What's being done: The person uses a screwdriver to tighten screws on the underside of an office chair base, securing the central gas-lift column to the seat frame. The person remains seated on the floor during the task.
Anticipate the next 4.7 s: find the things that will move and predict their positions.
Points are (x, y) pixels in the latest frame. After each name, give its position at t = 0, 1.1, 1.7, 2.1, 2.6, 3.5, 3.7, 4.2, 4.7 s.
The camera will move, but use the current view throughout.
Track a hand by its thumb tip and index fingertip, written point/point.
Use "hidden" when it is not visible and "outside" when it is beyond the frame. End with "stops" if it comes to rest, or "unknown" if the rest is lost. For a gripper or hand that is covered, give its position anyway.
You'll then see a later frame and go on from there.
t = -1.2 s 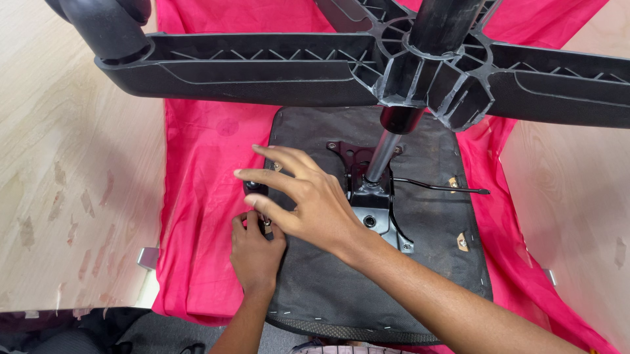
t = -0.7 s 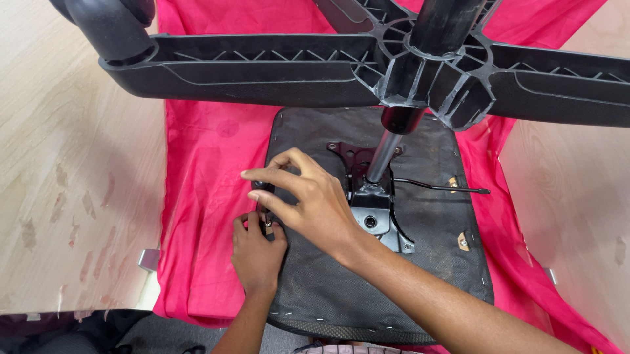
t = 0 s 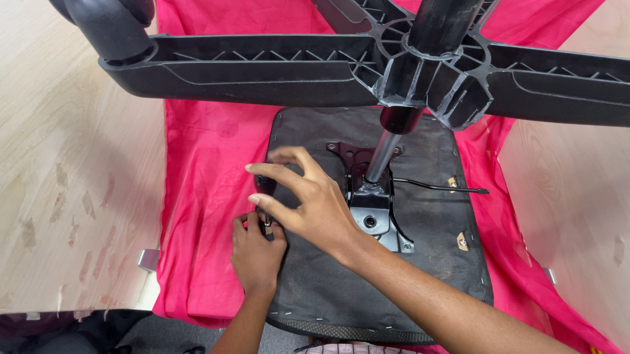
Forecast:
right hand: (253, 201)/(249, 169) (260, 185)/(254, 161) (263, 189)/(255, 156) (265, 185)/(258, 154) (257, 192)/(254, 158) (259, 186)/(254, 163) (258, 193)/(254, 161) (262, 192)/(252, 168) (253, 192)/(247, 160)

